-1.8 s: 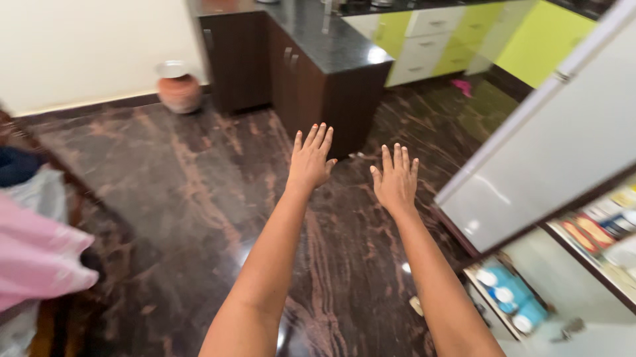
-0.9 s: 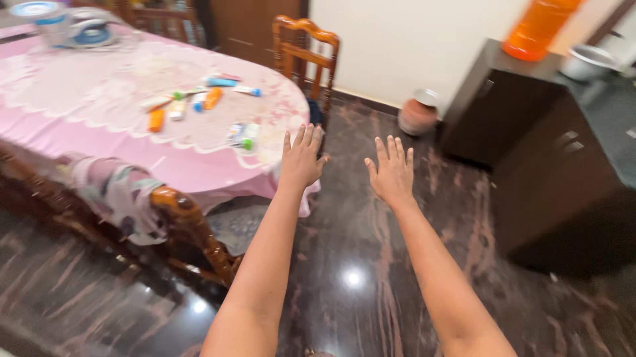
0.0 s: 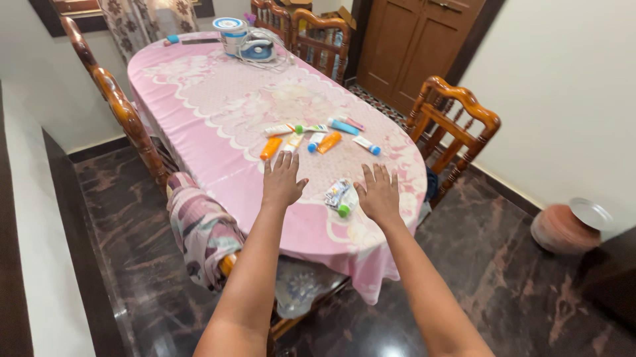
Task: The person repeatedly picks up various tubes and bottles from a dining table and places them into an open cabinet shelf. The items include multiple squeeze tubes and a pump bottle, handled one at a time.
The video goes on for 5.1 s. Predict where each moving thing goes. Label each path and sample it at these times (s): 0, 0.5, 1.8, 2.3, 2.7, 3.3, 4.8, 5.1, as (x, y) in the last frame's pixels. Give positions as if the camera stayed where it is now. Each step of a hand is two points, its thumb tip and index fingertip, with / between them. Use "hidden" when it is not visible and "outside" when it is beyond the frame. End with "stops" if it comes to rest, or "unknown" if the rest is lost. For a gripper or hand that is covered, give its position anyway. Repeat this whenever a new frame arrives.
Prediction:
orange squeeze tube: (329, 143) (329, 143) (329, 143) (333, 150) (333, 158) (342, 159) (471, 257) (536, 337)
left hand: (306, 180)/(295, 153) (302, 156)/(290, 134) (332, 175)/(327, 163) (333, 175)/(328, 163) (334, 174)/(327, 168) (341, 175)/(337, 170) (453, 264)/(453, 251) (509, 335)/(511, 318)
right hand: (356, 185)/(366, 165) (343, 161)/(352, 146) (338, 163)/(338, 152) (342, 164)/(340, 153) (342, 169)/(344, 167) (347, 174)/(345, 174) (466, 274)/(468, 269) (522, 351)/(525, 344)

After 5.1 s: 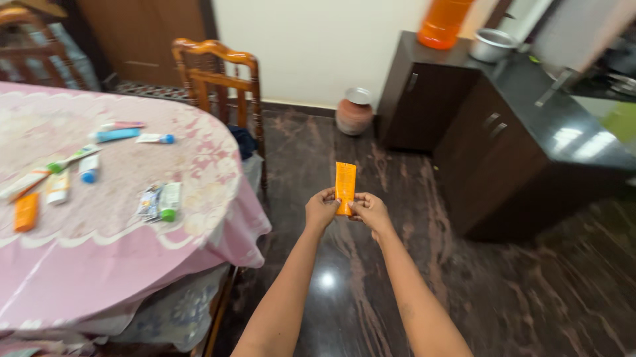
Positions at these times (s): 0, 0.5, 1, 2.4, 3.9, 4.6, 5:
orange squeeze tube: (345, 187) (436, 228) (547, 292) outside outside outside outside
left hand: (339, 200)/(335, 188) (423, 238)/(422, 225) (530, 299)/(529, 284) outside outside outside outside
right hand: (351, 203)/(351, 197) (437, 246)/(437, 239) (543, 312)/(541, 303) outside outside outside outside

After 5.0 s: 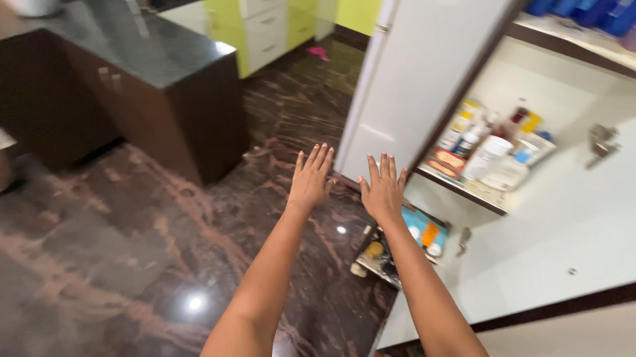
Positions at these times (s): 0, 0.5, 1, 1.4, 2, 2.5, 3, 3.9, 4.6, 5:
left hand: (335, 181)/(330, 148) (184, 226)/(153, 193) outside outside unknown
right hand: (360, 179)/(371, 156) (223, 206)/(227, 175) outside outside outside outside outside outside outside outside

